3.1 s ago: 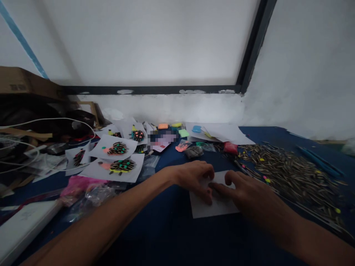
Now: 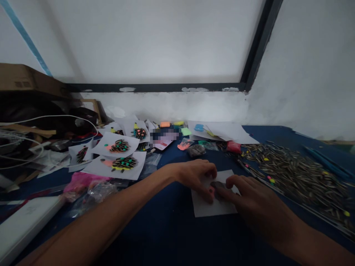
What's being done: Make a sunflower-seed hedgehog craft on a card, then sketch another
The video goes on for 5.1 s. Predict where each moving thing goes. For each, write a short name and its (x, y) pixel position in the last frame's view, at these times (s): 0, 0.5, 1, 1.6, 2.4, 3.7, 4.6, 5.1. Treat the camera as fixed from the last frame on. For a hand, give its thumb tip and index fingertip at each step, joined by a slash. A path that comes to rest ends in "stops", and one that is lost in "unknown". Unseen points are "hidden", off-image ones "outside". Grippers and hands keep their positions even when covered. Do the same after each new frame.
right hand: (239, 191)/(217, 190) (242, 190)/(215, 186) (239, 196)/(216, 194) (234, 193)/(226, 196) (223, 191)/(230, 194) (238, 205)/(227, 203) (242, 190)/(226, 193) (245, 189)/(222, 187)

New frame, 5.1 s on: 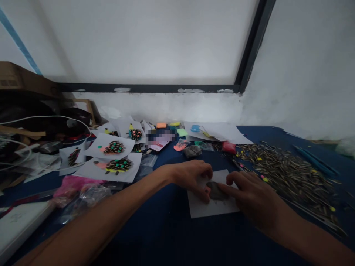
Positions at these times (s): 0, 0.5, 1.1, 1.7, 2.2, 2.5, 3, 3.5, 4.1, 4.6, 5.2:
white card with clay hedgehog: (212, 192) (212, 192) (212, 192) (212, 192) (214, 195) (214, 196) (215, 196) (214, 195) (211, 187) stops
left hand: (208, 204)/(212, 180) (207, 203)/(211, 181) (200, 174)/(200, 171) (199, 174)/(201, 174) (206, 203)/(208, 177) (210, 207)/(211, 179) (212, 213)/(213, 186) (201, 175)/(200, 173) (200, 167)/(200, 169) stops
right hand: (239, 189)/(217, 187) (240, 191)/(222, 190) (244, 188)/(224, 184) (223, 193)/(209, 187) (224, 192)/(210, 189) (223, 192)/(210, 188) (226, 188)/(214, 184) (227, 186)/(216, 183) (221, 177)/(210, 173) (219, 182)/(210, 178) (215, 183)/(206, 179)

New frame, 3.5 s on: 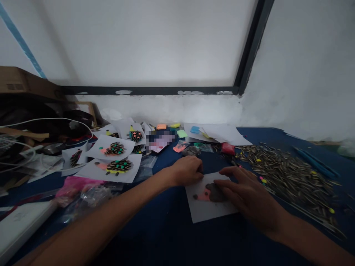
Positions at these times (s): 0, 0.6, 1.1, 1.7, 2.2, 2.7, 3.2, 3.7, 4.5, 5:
white card with clay hedgehog: (212, 196) (210, 188) stops
left hand: (199, 176)/(199, 174) (199, 168)/(199, 170) (201, 167)/(201, 169) (201, 167)/(201, 170) (202, 167)/(201, 169) (202, 167)/(201, 169) (203, 167)/(202, 169) (202, 167)/(211, 168) (205, 169)/(212, 170) (204, 169)/(211, 170)
right hand: (225, 187)/(214, 184) (219, 177)/(209, 173) (217, 182)/(208, 179) (213, 184)/(205, 180) (213, 185)/(204, 180) (222, 182)/(211, 176) (223, 183)/(212, 178) (225, 186)/(213, 180) (231, 194)/(218, 182) (235, 195)/(222, 189)

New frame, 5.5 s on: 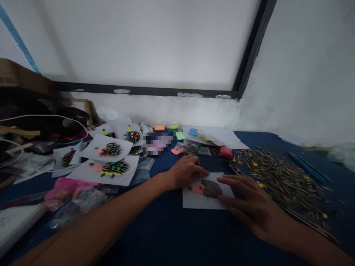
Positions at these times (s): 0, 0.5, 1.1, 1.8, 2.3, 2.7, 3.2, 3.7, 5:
right hand: (231, 206)/(217, 199) (226, 212)/(210, 195) (224, 208)/(208, 193) (221, 206)/(206, 192) (221, 188)/(210, 181) (216, 179)/(201, 178) (209, 182)/(200, 183) (217, 182)/(203, 184) (207, 185)/(198, 184)

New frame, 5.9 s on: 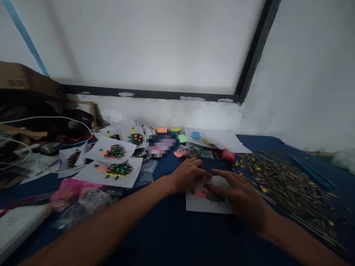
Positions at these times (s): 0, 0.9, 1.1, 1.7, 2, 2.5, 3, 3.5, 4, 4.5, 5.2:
right hand: (219, 189)/(207, 186) (226, 190)/(209, 189) (226, 190)/(208, 190) (227, 193)/(210, 191) (229, 192)/(212, 190) (236, 194)/(216, 190) (226, 200)/(213, 191) (226, 201)/(211, 187) (226, 199)/(216, 189) (231, 196)/(219, 187) (228, 200)/(215, 189)

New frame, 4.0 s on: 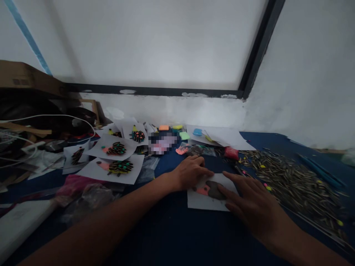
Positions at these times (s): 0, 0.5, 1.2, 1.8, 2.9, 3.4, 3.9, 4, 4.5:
right hand: (229, 197)/(218, 187) (234, 194)/(222, 185) (231, 198)/(218, 187) (241, 200)/(224, 191) (239, 208)/(215, 196) (236, 206)/(214, 194) (228, 207)/(212, 190) (226, 205)/(211, 190) (222, 206)/(207, 189)

